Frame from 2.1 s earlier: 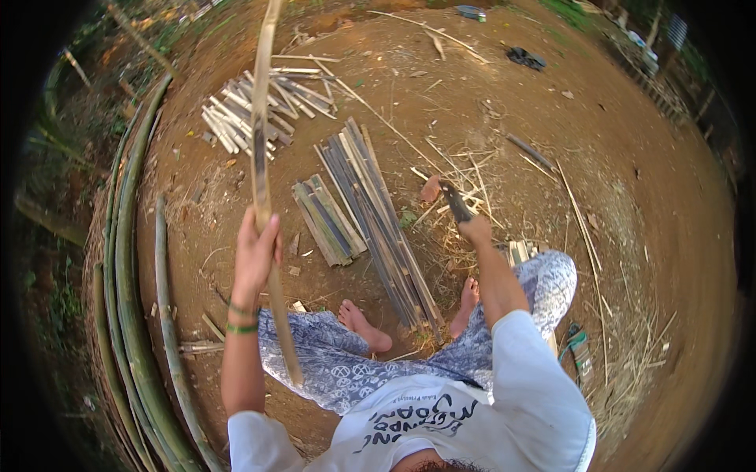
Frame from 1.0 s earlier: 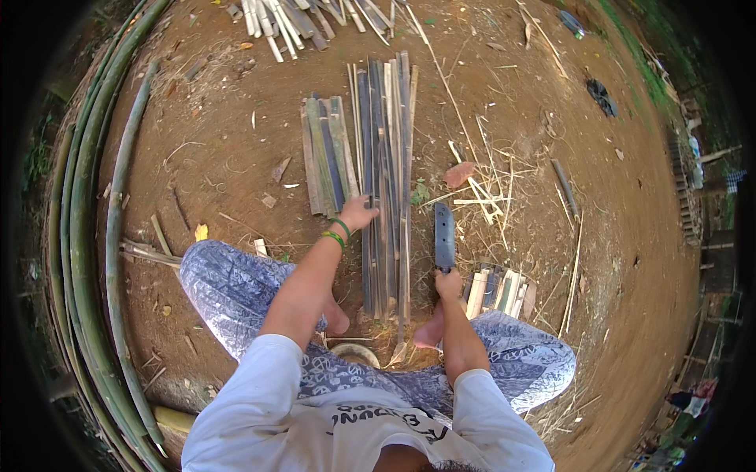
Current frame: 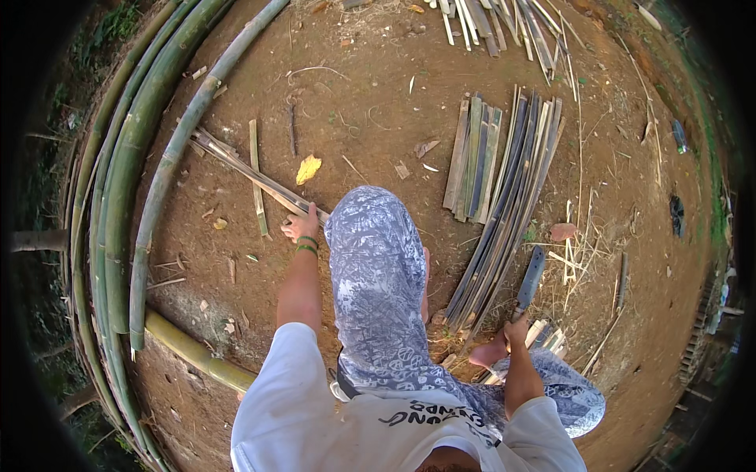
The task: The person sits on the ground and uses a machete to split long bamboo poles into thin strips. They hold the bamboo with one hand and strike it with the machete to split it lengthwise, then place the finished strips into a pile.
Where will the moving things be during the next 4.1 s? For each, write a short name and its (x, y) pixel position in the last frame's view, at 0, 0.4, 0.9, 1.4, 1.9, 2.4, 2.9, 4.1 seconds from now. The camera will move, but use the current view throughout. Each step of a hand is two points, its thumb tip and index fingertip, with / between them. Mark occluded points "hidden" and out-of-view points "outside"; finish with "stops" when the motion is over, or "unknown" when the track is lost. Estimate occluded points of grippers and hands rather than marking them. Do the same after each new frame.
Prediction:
machete: (529, 287) (528, 285) (528, 287) (527, 286) (526, 283) (524, 284) (550, 272) (699, 290)
long thin bamboo strip: (267, 185) (262, 186) (256, 220) (271, 204) (375, 152) (336, 150) (315, 75) (649, 341)
thin pale bamboo strip: (262, 179) (265, 182) (258, 215) (284, 189) (395, 125) (389, 106) stops
thin dark bamboo strip: hidden hidden hidden hidden hidden (332, 150) (493, 173) (493, 173)
left hand: (313, 204)/(287, 216) (306, 205)/(295, 211) (309, 267)/(309, 274) (320, 308)/(318, 308) (342, 219)/(355, 225) (298, 223)/(291, 227) (275, 197)/(289, 201) (605, 328)/(607, 315)
right hand: (506, 321)/(524, 310) (505, 319)/(525, 310) (505, 318)/(526, 309) (504, 316)/(523, 309) (505, 315)/(522, 309) (502, 309)/(515, 311) (547, 264)/(543, 269) (655, 302)/(657, 298)

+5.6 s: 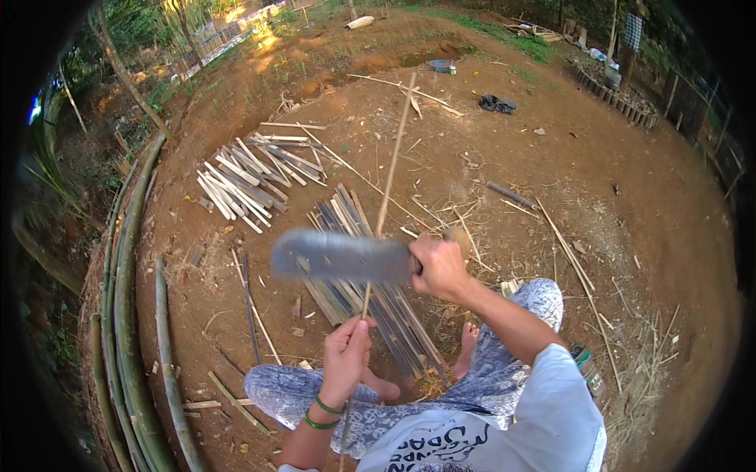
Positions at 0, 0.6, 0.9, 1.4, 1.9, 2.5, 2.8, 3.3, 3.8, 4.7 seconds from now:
machete: (360, 260) (411, 191) (375, 268) (440, 163) (358, 300) (400, 213) (384, 240) (387, 257) (497, 175) (477, 159)
long thin bamboo strip: (370, 283) (378, 298) (371, 292) (370, 337) (360, 279) (374, 296) (372, 292) (378, 296) (364, 329) (403, 324)
left hand: (364, 323)/(375, 326) (365, 363)/(375, 368) (359, 352)/(371, 357) (349, 405)/(360, 410) (357, 328)/(371, 335) (362, 349)/(374, 354) (364, 352)/(372, 353) (360, 377)/(365, 379) (338, 423)/(345, 424) (369, 397)/(367, 403)
right hand: (417, 269)/(418, 260) (445, 232)/(444, 224) (426, 269)/(424, 256) (470, 204)/(468, 198) (409, 287)/(405, 278) (438, 250)/(436, 242) (434, 258)/(432, 249) (443, 245)/(437, 240) (489, 189)/(490, 196) (452, 198)/(454, 202)

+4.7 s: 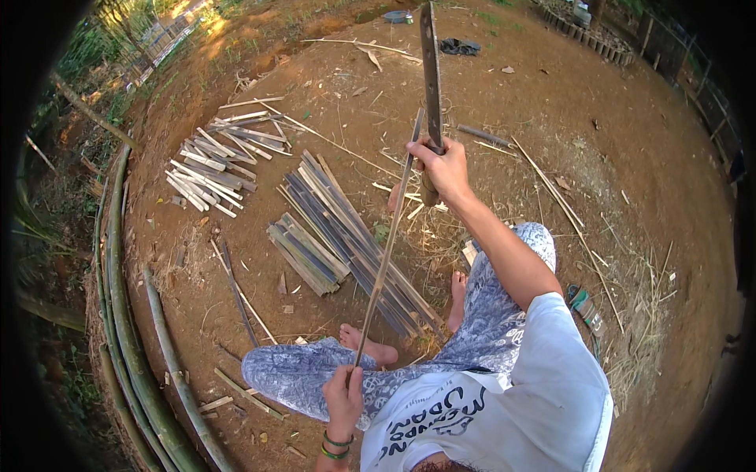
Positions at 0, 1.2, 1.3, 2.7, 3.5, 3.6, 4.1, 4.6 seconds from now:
machete: (432, 100) (362, 151) (373, 135) (334, 235) (365, 157) (364, 158) (388, 128) (349, 237)
long thin bamboo strip: (378, 289) (346, 270) (349, 270) (338, 268) (348, 301) (350, 298) (340, 302) (341, 292)
left hand: (360, 370)/(359, 376) (335, 297)/(343, 319) (338, 320)/(344, 341) (345, 304)/(354, 316) (349, 349)/(357, 358) (351, 352)/(359, 361) (344, 363)/(350, 368) (346, 341)/(344, 337)
right hand: (410, 145)/(413, 150) (398, 196)/(398, 185) (410, 176)/(411, 167) (382, 218)/(387, 205) (406, 187)/(409, 172) (409, 186)/(413, 169) (421, 168)/(421, 158) (393, 219)/(393, 207)

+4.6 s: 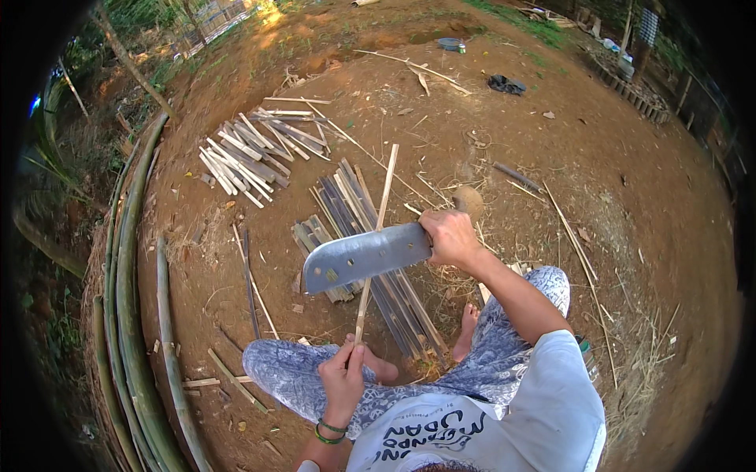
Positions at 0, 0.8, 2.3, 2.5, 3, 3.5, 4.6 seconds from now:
machete: (382, 250) (367, 270) (363, 277) (389, 207) (404, 203) (376, 238) (416, 220)
long thin bamboo strip: (364, 301) (356, 281) (360, 300) (367, 311) (361, 329) (362, 316) (343, 357)
left hand: (359, 348)/(358, 345) (359, 337)/(366, 338) (361, 351)/(369, 361) (361, 369)/(369, 379) (356, 386)/(362, 399) (355, 371)/(364, 383) (324, 430)/(326, 447)
right hand: (426, 241)/(430, 230) (416, 259)/(417, 248) (410, 260)/(413, 249) (436, 225)/(435, 213) (445, 212)/(446, 199) (423, 247)/(425, 235) (451, 223)/(447, 214)

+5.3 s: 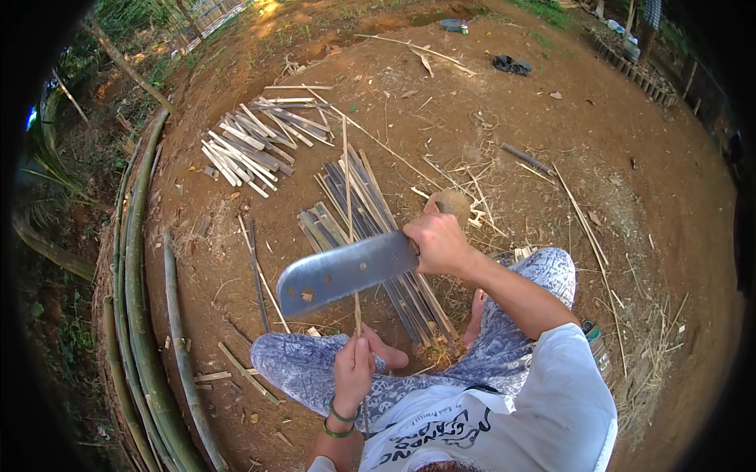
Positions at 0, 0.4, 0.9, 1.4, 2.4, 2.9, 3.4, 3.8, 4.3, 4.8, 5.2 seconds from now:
machete: (364, 264) (422, 149) (366, 206) (387, 197) (371, 215) (445, 248) (435, 268) stops
long thin bamboo strip: (356, 289) (358, 327) (342, 270) (364, 260) (334, 345) (271, 329) (280, 284) (299, 212) (335, 216) (331, 223) (303, 235)
left hand: (362, 339)/(373, 352) (360, 399)/(369, 409) (337, 308)/(359, 310) (356, 317)/(366, 316) (325, 413)/(338, 412) (277, 376)/(288, 373) (295, 280)/(290, 280) (297, 218)/(291, 202) (350, 253)/(355, 250) (322, 257)/(336, 251) (298, 318)/(337, 330)
right hand: (413, 250)/(415, 240) (452, 190)/(455, 182) (405, 214)/(418, 213) (410, 203)/(428, 197) (418, 213)/(418, 205) (444, 271)/(455, 272) (446, 226)/(448, 227) (364, 266)/(364, 271) (356, 283)/(351, 300) (439, 306)/(450, 295) (442, 305)/(452, 294)

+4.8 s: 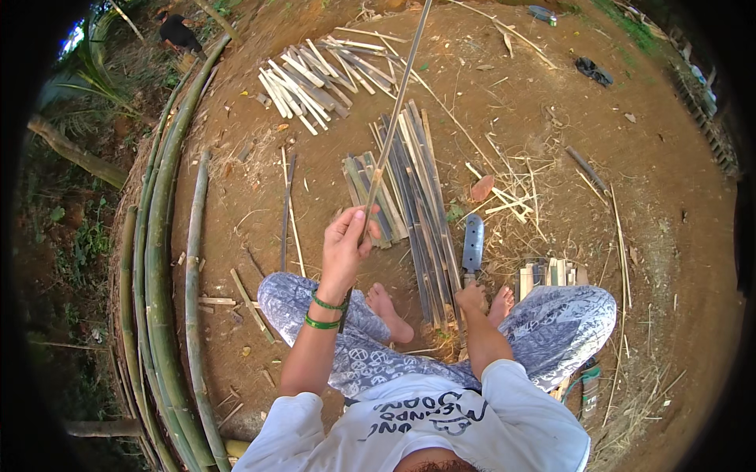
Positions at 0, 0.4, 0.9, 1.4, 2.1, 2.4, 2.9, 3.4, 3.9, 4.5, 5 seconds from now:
machete: (472, 251) (473, 252) (472, 252) (473, 251) (473, 253) (472, 252) (473, 252) (474, 247) (449, 130) (386, 256) (410, 201)
long thin bamboo strip: (378, 177) (344, 184) (331, 201) (347, 203) (339, 206) (399, 194) (422, 175) (379, 167) (386, 161) (419, 167) (431, 162)
left hand: (358, 211)/(375, 208) (315, 277)/(353, 297) (321, 350)/(345, 335) (328, 348)/(351, 335) (338, 338)/(355, 327) (399, 284)/(402, 281) (384, 253)/(401, 231) (357, 239)/(369, 216) (364, 229)/(377, 202) (391, 242)/(409, 214) (389, 259)/(408, 239)
right hand: (460, 291)/(474, 283) (463, 290)/(477, 282) (464, 289)/(476, 282) (464, 290)/(476, 281) (464, 290)/(478, 282) (464, 292)/(473, 280) (464, 287)/(479, 278) (465, 245)/(476, 259) (452, 186)/(467, 190) (457, 239)/(461, 230) (469, 235)/(474, 229)

